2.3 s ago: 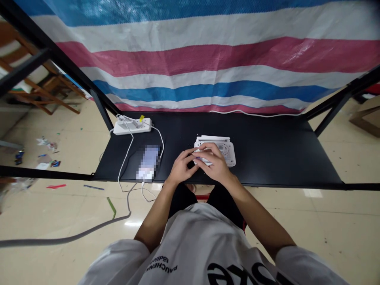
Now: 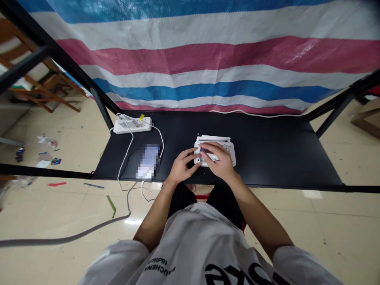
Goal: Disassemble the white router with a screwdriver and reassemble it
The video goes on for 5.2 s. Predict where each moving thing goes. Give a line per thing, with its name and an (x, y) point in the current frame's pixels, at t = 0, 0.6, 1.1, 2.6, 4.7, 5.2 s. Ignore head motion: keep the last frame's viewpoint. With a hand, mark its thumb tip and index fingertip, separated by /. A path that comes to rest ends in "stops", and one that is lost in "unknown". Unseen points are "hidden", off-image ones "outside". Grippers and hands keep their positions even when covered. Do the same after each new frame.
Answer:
purple and red screwdriver: (203, 151) (202, 154) (201, 155) (208, 151) (239, 156) (240, 157)
right hand: (203, 152)/(199, 145) (203, 156)/(197, 148) (201, 156)/(196, 150) (214, 151)/(213, 142) (240, 158)/(238, 149) (237, 159)/(238, 152)

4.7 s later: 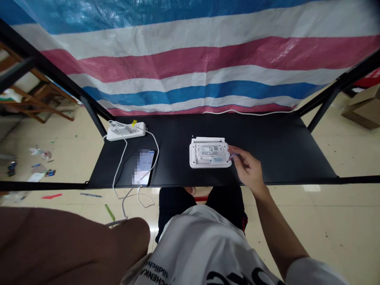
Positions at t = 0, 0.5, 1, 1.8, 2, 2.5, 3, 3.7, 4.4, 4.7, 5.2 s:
right hand: (234, 158)/(231, 150) (232, 159)/(232, 153) (232, 158)/(235, 154) (229, 157)/(230, 154) (234, 155)/(230, 150) (239, 152)/(234, 154) (244, 150)/(233, 158) (239, 150)/(228, 157) (230, 158)/(230, 154) (235, 157)/(233, 149) (233, 159)/(231, 151)

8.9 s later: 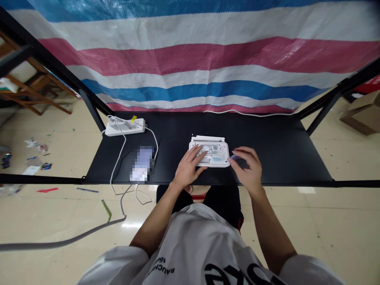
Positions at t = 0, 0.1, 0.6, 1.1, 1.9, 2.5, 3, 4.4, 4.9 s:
purple and red screwdriver: (234, 158) (234, 157) (233, 156) (239, 154) (239, 154) (227, 155) (239, 156) (224, 173) (208, 166)
left hand: (207, 167)/(208, 152) (207, 167)/(208, 152) (207, 167)/(208, 152) (207, 167)/(208, 151) (207, 167)/(208, 151) (214, 166)/(214, 156) (182, 147)/(183, 142) (207, 179)/(202, 183) (200, 158)/(205, 160)
right hand: (232, 158)/(232, 151) (232, 158)/(232, 152) (232, 159)/(232, 150) (242, 157)/(247, 144) (242, 158)/(247, 146) (233, 159)/(241, 146) (247, 153)/(253, 147) (222, 177)/(216, 173) (212, 171)/(206, 166)

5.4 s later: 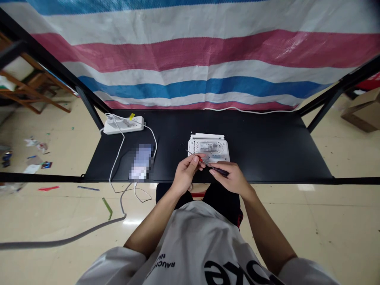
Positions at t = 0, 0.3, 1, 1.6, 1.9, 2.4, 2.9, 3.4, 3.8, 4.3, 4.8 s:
purple and red screwdriver: (207, 164) (208, 164) (209, 166) (210, 167) (247, 161) (247, 161) (241, 155) (245, 160) (245, 159) (240, 154) (245, 154)
left hand: (199, 157)/(205, 158) (202, 160)/(208, 162) (211, 168)/(208, 167) (209, 168)/(207, 165) (199, 165)/(200, 159) (195, 163)/(197, 156) (196, 164)/(196, 156) (195, 163)/(196, 155) (195, 163)/(195, 154) (199, 163)/(196, 149) (199, 163)/(197, 149)
right hand: (211, 172)/(206, 165) (212, 170)/(207, 164) (212, 172)/(210, 168) (212, 171)/(210, 169) (244, 162)/(242, 159) (246, 162)/(243, 160) (240, 156)/(237, 157) (244, 160)/(241, 159) (244, 160)/(241, 158) (236, 157)/(234, 158) (242, 158)/(239, 157)

